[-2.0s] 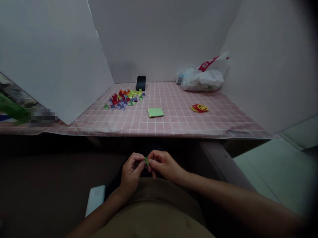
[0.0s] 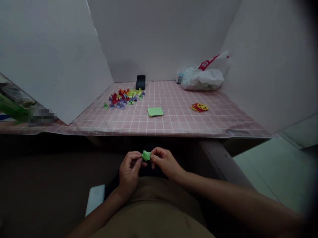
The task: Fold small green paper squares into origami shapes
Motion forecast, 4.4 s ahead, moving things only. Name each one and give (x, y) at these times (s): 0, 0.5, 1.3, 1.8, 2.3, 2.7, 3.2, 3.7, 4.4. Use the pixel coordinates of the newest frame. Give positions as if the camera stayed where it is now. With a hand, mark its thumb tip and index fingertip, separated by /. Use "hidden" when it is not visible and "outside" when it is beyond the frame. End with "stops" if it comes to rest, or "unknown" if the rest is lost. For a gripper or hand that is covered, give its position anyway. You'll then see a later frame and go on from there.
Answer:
small green folded origami paper: (146, 155) (144, 158) (146, 160) (148, 156) (151, 160) (149, 160) (150, 167) stops
left hand: (141, 158)/(141, 159) (140, 160)/(145, 153) (142, 160)/(147, 155) (143, 162)/(147, 158) (145, 163)/(149, 157) (144, 159)/(145, 156) (147, 161)/(149, 162) stops
right hand: (150, 156)/(151, 158) (150, 157)/(151, 159) (148, 157)/(149, 159) (151, 154)/(153, 156) (151, 160)/(151, 157) (153, 162)/(153, 157) (151, 166)/(154, 170) (146, 164)/(152, 169) (148, 164)/(151, 166)

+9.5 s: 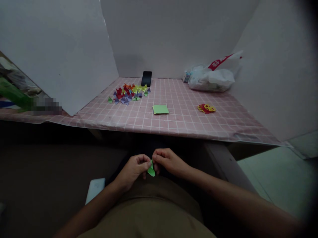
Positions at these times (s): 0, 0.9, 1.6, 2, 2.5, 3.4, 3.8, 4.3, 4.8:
left hand: (153, 162)/(151, 166) (150, 157)/(151, 163) (151, 158)/(151, 163) (151, 158)/(152, 163) (152, 159)/(152, 163) (152, 161)/(151, 165) stops
right hand: (152, 157)/(155, 164) (150, 159)/(154, 161) (149, 159)/(154, 161) (149, 160)/(154, 161) (149, 160)/(154, 161) (151, 162)/(153, 162) stops

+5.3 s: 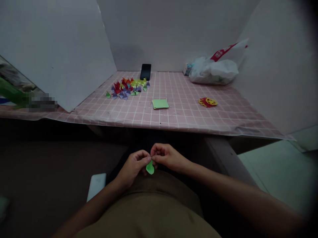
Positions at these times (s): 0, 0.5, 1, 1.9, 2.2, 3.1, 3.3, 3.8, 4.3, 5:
small green folded origami paper: (150, 168) (150, 169) (150, 164) (150, 167) (151, 168) (150, 160) (150, 159) (151, 153) (148, 148) (150, 149)
left hand: (153, 157)/(151, 162) (153, 158)/(151, 161) (151, 155)/(149, 158) (152, 158)/(151, 161) (153, 159)/(151, 161) (148, 153)/(151, 149) (148, 152)/(149, 153) (145, 152)/(148, 151) (144, 150)/(143, 150) (148, 157)/(152, 159)
right hand: (151, 160)/(152, 158) (149, 157)/(153, 157) (148, 157)/(153, 158) (150, 156)/(153, 158) (149, 158)/(153, 160) (153, 158)/(152, 158) (152, 155)/(152, 157) (156, 153)/(154, 153) (151, 151)/(154, 147) (151, 148)/(155, 150)

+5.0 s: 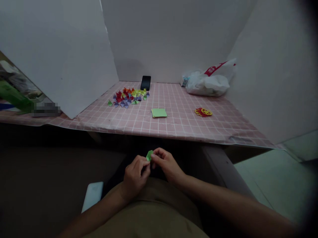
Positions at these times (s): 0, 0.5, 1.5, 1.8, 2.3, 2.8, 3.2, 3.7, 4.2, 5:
small green folded origami paper: (149, 156) (152, 160) (151, 167) (150, 168) (151, 168) (148, 164) (148, 163) (147, 165) (147, 166) (147, 169)
left hand: (147, 165)/(151, 166) (148, 169)/(153, 171) (152, 160)/(152, 161) (152, 163)/(151, 162) (152, 164)/(149, 163) (149, 161)/(147, 161) stops
right hand: (150, 155)/(153, 157) (155, 157)/(154, 159) (153, 160)/(151, 159) (152, 160)/(151, 159) (152, 160)/(151, 160) (149, 160)/(152, 160) (149, 159)/(152, 161) (148, 161)/(151, 162) (148, 161)/(151, 162) (146, 164)/(150, 163)

